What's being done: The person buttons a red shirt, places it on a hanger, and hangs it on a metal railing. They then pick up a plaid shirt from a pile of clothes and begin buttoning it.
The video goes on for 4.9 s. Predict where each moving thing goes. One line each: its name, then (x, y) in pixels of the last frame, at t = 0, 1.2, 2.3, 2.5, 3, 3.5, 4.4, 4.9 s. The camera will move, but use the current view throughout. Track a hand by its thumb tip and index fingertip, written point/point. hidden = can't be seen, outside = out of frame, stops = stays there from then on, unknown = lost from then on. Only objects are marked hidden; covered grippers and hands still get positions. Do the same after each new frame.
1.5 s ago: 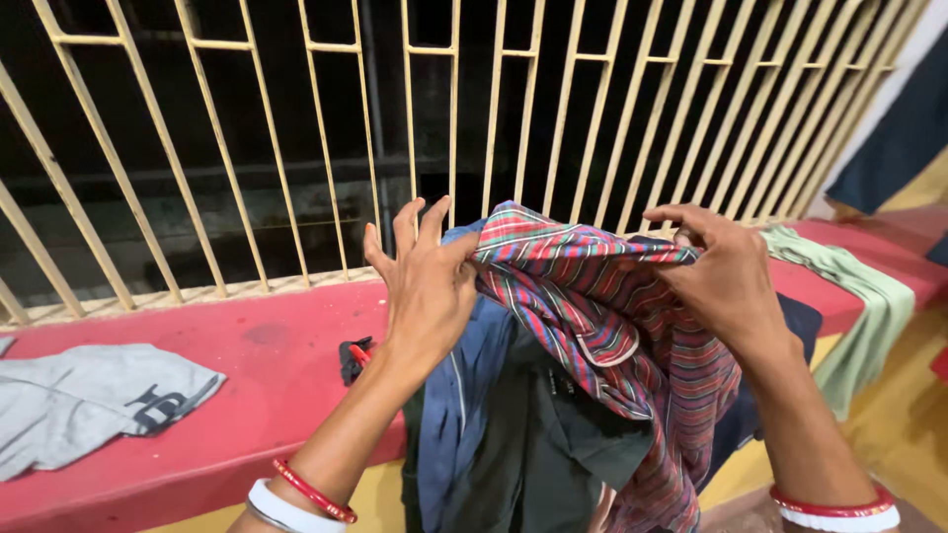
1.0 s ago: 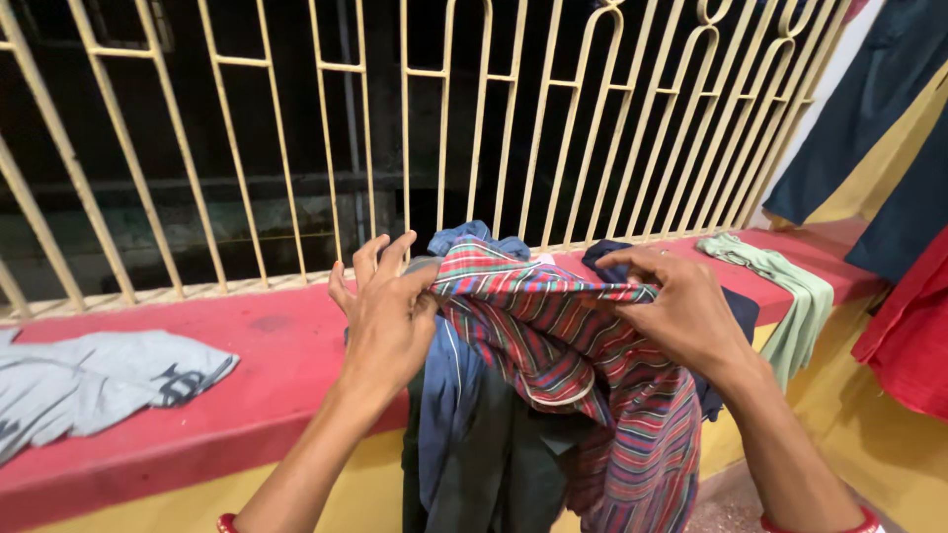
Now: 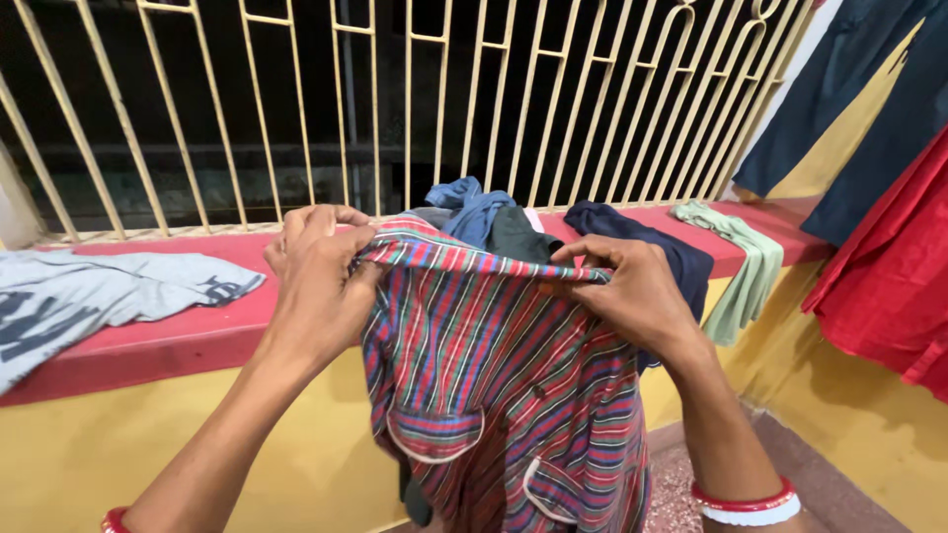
red and blue plaid shirt: (511, 385) (193, 462) (197, 306) (183, 300) (175, 320) (158, 371) (179, 356) (191, 359)
left hand: (379, 268)/(381, 242) (59, 332)/(25, 311) (72, 240)/(35, 216) (46, 228)/(14, 208) outside (42, 289)/(16, 260) (153, 271)/(152, 250) (136, 276)/(127, 262)
right hand: (562, 284)/(558, 254) (298, 365)/(313, 302) (282, 217)/(277, 198) (253, 206)/(249, 177) (214, 172)/(201, 157) (193, 285)/(201, 257) (263, 280)/(290, 267) (270, 307)/(300, 283)

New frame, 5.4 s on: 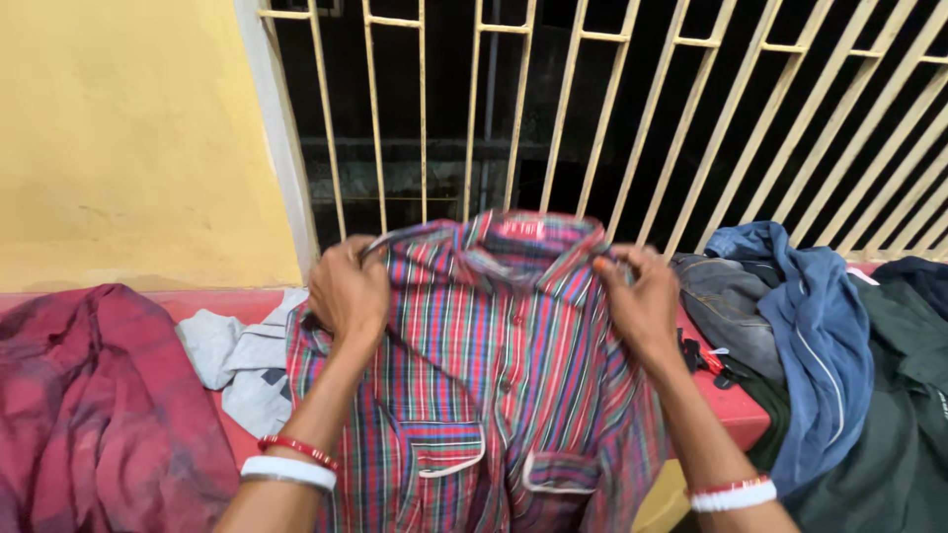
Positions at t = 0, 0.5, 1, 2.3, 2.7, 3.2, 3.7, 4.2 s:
red and blue plaid shirt: (481, 400) (469, 410) (471, 399) (468, 384) (461, 401) (461, 403) (460, 399) (469, 386)
left hand: (372, 250)/(373, 240) (408, 307)/(383, 273) (472, 303)/(463, 276) (469, 317)/(469, 298) (481, 314)/(470, 299) (469, 309)/(469, 304) (470, 305)/(468, 299) (481, 310)/(484, 310)
right hand: (600, 264)/(608, 255) (517, 295)/(519, 275) (479, 328)/(489, 299) (478, 308)/(483, 289) (489, 301)/(490, 288) (480, 304)/(487, 286) (491, 306)/(495, 289) (501, 306)/(505, 286)

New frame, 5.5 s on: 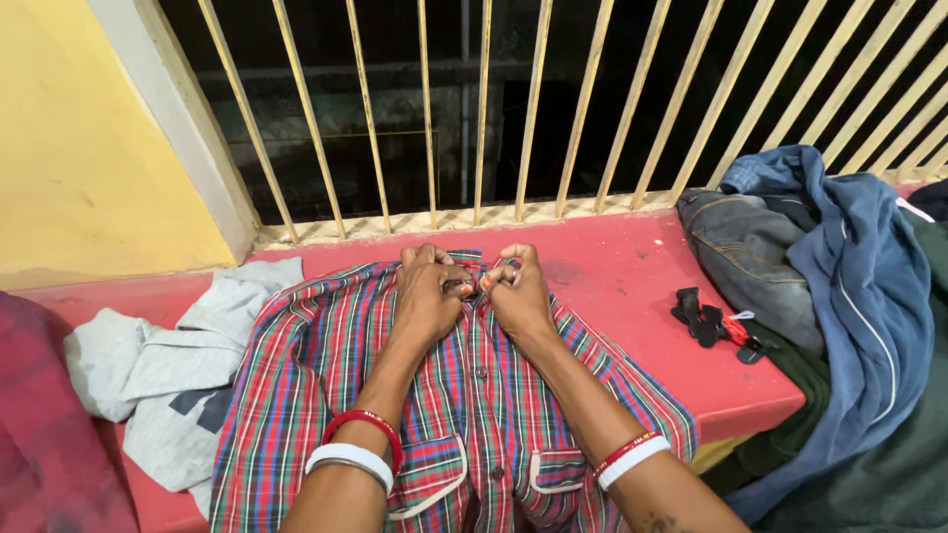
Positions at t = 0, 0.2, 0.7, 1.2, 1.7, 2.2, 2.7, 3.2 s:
red and blue plaid shirt: (459, 415) (458, 405) (459, 394) (462, 379) (454, 373) (449, 372) (467, 357) (468, 359)
left hand: (466, 291)/(472, 278) (468, 290)/(472, 277) (466, 285)/(467, 270) (466, 282)/(467, 273) (425, 273)/(420, 252) (395, 273)/(390, 276) (389, 255)/(349, 225) (427, 252)/(417, 209)
right hand: (486, 281)/(501, 253) (487, 279)/(505, 252) (483, 281)/(490, 254) (487, 278)/(503, 253) (495, 274)/(503, 243) (514, 275)/(534, 255) (502, 254)/(518, 210) (441, 285)/(468, 240)

